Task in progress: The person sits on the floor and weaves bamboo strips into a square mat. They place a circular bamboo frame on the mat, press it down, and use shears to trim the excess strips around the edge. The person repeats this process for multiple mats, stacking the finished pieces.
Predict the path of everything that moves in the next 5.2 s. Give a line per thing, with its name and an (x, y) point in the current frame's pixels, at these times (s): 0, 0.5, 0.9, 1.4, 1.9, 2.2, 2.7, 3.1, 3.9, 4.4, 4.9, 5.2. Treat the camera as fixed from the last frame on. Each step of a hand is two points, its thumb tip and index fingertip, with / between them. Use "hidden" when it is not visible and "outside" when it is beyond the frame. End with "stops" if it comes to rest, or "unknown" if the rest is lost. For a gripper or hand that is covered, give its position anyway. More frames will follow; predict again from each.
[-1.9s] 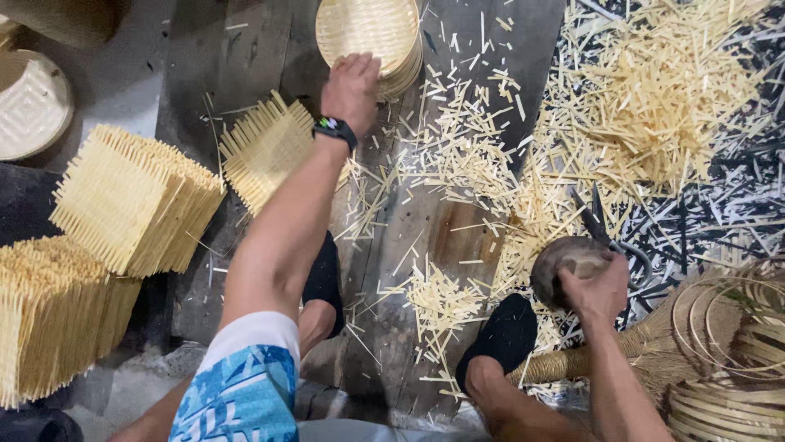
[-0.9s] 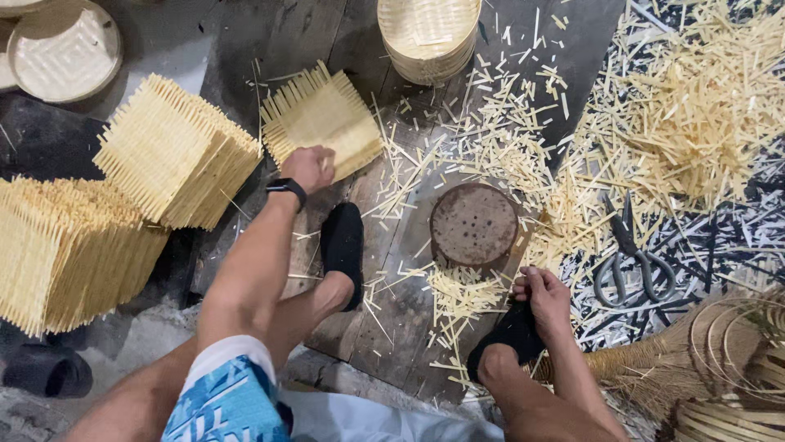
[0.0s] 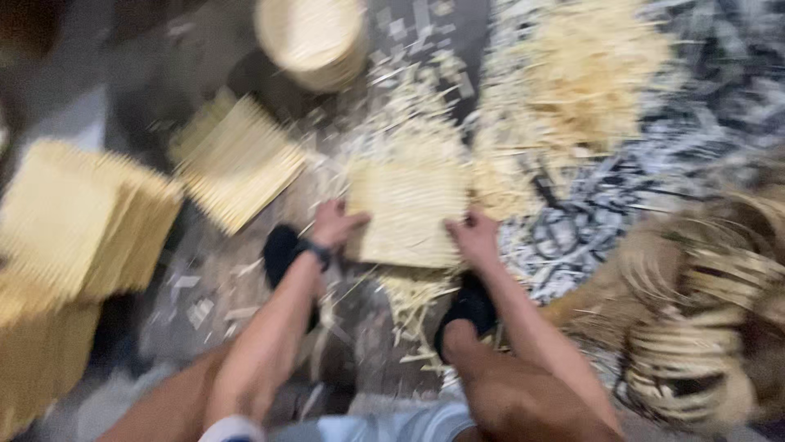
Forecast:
woven bamboo mat: (406, 211) (398, 202) (390, 202) (428, 216) stops
thin bamboo hoop: hidden hidden (667, 249) (665, 185) (515, 298) (479, 254) (445, 241) (447, 272) (438, 261) (456, 165) (447, 191) (431, 201)
left hand: (371, 216)/(367, 207) (360, 212)/(354, 208) (355, 212)/(314, 197) (418, 187)/(392, 142) (466, 214)/(489, 212) (387, 191)/(410, 201) (348, 161)/(350, 209) (383, 188)/(396, 212) (370, 142)/(408, 206) (357, 131)/(372, 149) (380, 143)/(386, 164) (384, 180)/(381, 172)
right hand: (444, 225)/(448, 219) (446, 212)/(455, 208) (578, 263)/(632, 242) (676, 225)/(664, 219) (541, 235)/(534, 216) (532, 186)/(527, 169) (496, 171)/(496, 141) (470, 201)/(469, 181) (423, 224)/(441, 214) (564, 144)/(540, 144) (511, 153)/(509, 175) (477, 195)/(483, 188)

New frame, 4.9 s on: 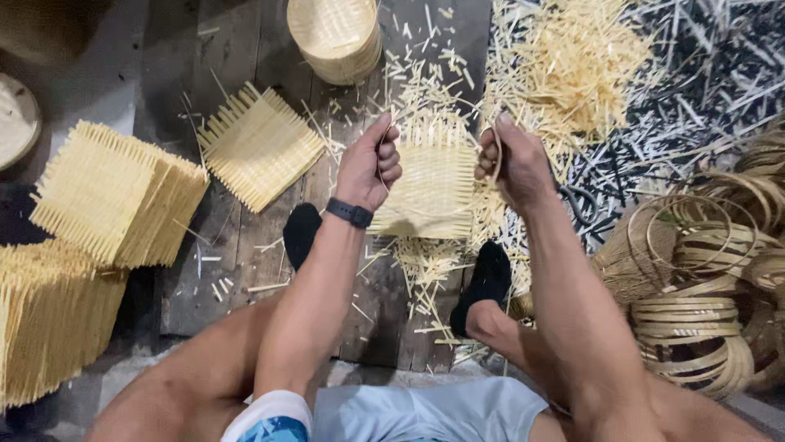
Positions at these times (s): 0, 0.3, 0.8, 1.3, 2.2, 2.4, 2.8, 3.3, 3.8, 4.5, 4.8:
woven bamboo mat: (424, 184) (424, 184) (424, 184) (424, 184) (428, 164) (433, 159) (429, 158) (430, 171) (434, 163) (451, 174) hidden
thin bamboo hoop: (440, 157) (422, 181) (419, 183) (424, 185) (426, 186) (433, 184) (430, 182) (427, 188) (427, 180) (437, 181) hidden
left hand: (382, 118)/(387, 137) (380, 163)/(377, 157) (378, 179)/(376, 174) (384, 184)/(380, 177) (396, 155)/(394, 150) (423, 149)/(422, 144) (418, 150)/(417, 146) (419, 149)/(418, 152) (409, 147)/(402, 141) (428, 172)/(427, 156) (416, 243)/(432, 229)
right hand: (492, 121)/(491, 141) (463, 173)/(468, 168) (457, 180)/(463, 173) (462, 178)/(466, 173) (407, 221)/(416, 178) (397, 230)/(401, 190) (399, 231)/(400, 193) (431, 143)/(434, 139) (419, 132)/(431, 148) (570, 160)/(588, 154) (483, 222)/(493, 192)

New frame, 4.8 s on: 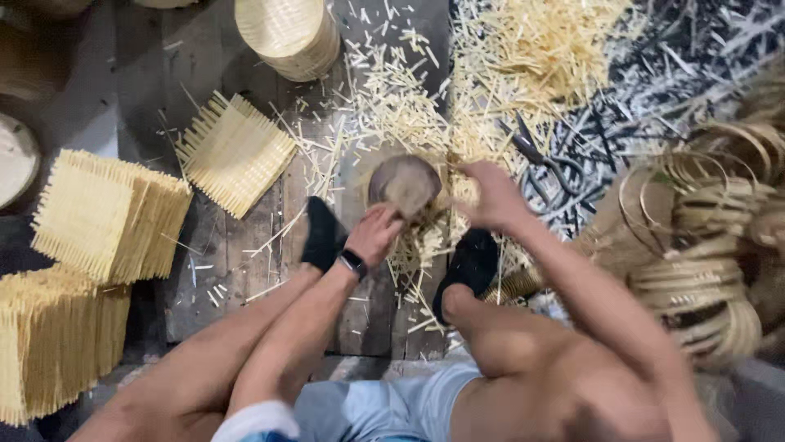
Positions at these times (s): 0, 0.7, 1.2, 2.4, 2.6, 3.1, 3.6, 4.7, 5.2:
round wooden mold block: (405, 187) (406, 174) (418, 172) (420, 173) (420, 169) (421, 169) (417, 163) (418, 162) (423, 165)
large metal shears: (540, 162) (540, 162) (541, 161) (476, 160) (480, 156) (485, 160) (469, 153) stops
left hand: (387, 230)/(401, 214) (326, 139)/(322, 132) (404, 191)/(413, 143) (408, 187)/(433, 151) (416, 197)/(429, 149) (421, 201)/(415, 143) (431, 188)/(402, 137) (429, 196)/(399, 142) (409, 204)/(431, 146)
right hand: (445, 204)/(456, 169) (385, 198)/(379, 156) (552, 197)/(568, 180) (482, 180)/(514, 172) (492, 173)/(514, 170) (491, 169)/(511, 166) (482, 172)/(508, 158) (483, 169)/(505, 156) (494, 165)/(507, 163)

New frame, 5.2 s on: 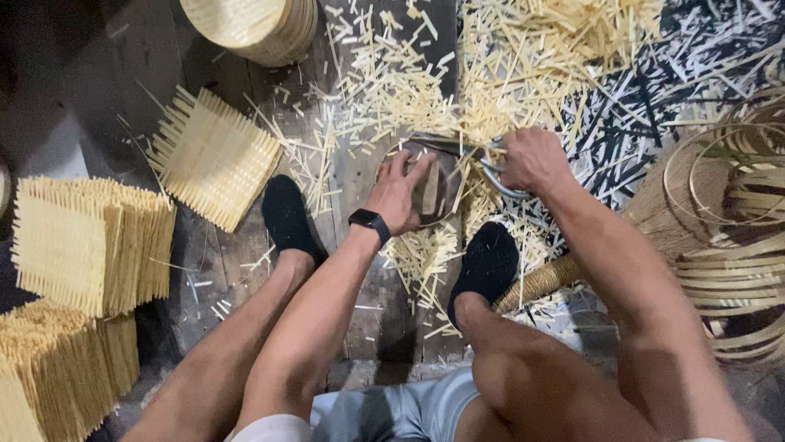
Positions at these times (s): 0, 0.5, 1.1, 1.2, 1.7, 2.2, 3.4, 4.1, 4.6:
round wooden mold block: (424, 184) (420, 191) (420, 191) (420, 191) (425, 195) (416, 189) (533, 187) (524, 183) (504, 182)
woven bamboo mat: hidden hidden hidden hidden hidden hidden (382, 158) outside outside
thin bamboo hoop: hidden (417, 182) (427, 193) (427, 192) (429, 195) (416, 188) (382, 158) outside outside
large metal shears: (476, 152) (550, 141) stops
left hand: (411, 219)/(433, 153) (397, 151)/(392, 145) (398, 155)/(392, 154) (389, 175)/(380, 182) (392, 204)/(392, 206) (389, 208)/(391, 211) (402, 203)/(409, 180) (244, 47)/(255, 28) (309, 96)/(284, 59)
right hand: (506, 163)/(521, 160) (549, 173)/(580, 141) (461, 180)/(476, 172) (461, 203)/(470, 192) (469, 201)/(468, 206) (488, 194)/(495, 191) (511, 194)/(562, 155) (505, 200)/(557, 157) (487, 195)/(527, 158)

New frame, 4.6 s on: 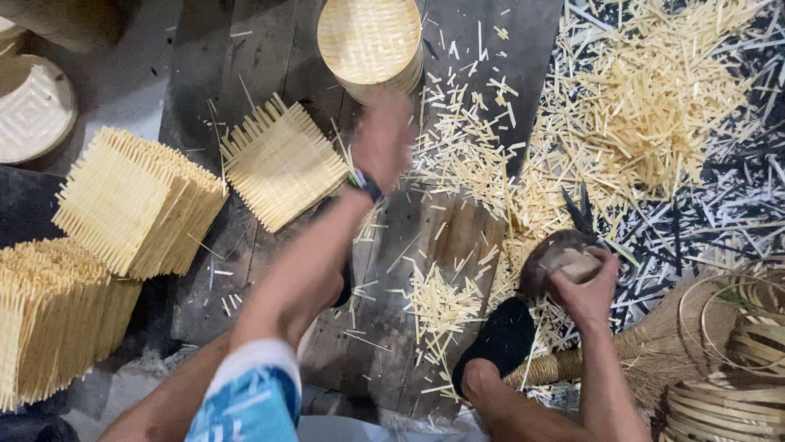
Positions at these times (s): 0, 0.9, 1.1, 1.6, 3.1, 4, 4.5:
round wooden mold block: (562, 265) (448, 231) (448, 231) hidden hidden hidden hidden
woven bamboo mat: (283, 163) (277, 149) (269, 147) (441, 228) (460, 251) stops
thin bamboo hoop: hidden hidden hidden hidden (771, 336) (581, 372) (494, 372)
left hand: (410, 139)/(403, 104) (296, 197)/(284, 177) (285, 186)/(278, 181) (434, 291)/(444, 263) (404, 207)/(374, 178) (527, 278)/(540, 277) (462, 257)/(465, 290)
right hand: (544, 272)/(584, 250) (501, 273)/(489, 279) (497, 275)/(487, 278) (517, 246)/(496, 247) (737, 334)/outside (588, 294)/(600, 283) (471, 313)/(491, 301)

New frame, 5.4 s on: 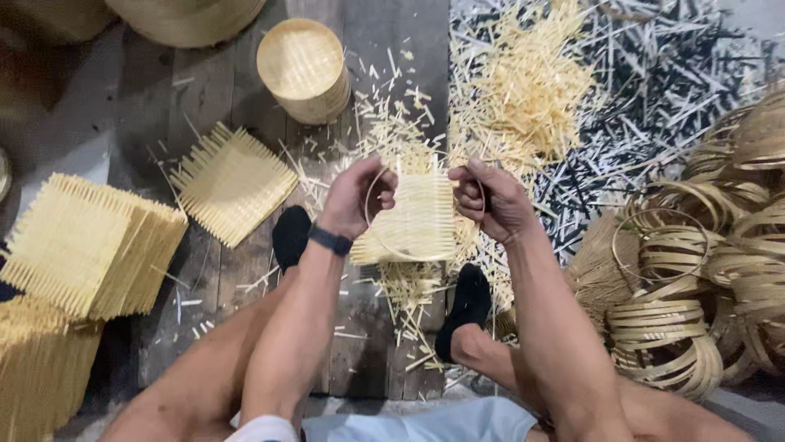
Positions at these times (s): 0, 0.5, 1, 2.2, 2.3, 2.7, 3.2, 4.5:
woven bamboo mat: (407, 214) (407, 214) (407, 214) (407, 214) (407, 214) (413, 202) (413, 196) (407, 219)
thin bamboo hoop: (424, 211) (408, 194) (401, 213) (401, 217) (402, 220) (407, 215) (406, 209) (407, 219)
left hand: (372, 157)/(379, 179) (362, 159)/(367, 176) (364, 215)/(359, 210) (366, 219)/(357, 213) (365, 219)/(356, 215) (399, 176)/(398, 171) (394, 173)/(395, 173) (381, 194)/(364, 176)
right hand: (478, 167)/(458, 184) (447, 187)/(447, 188) (435, 209)/(439, 202) (439, 207)/(443, 203) (437, 208)/(442, 203) (379, 250)/(384, 210) (391, 221)/(391, 197) (425, 143)/(433, 171)

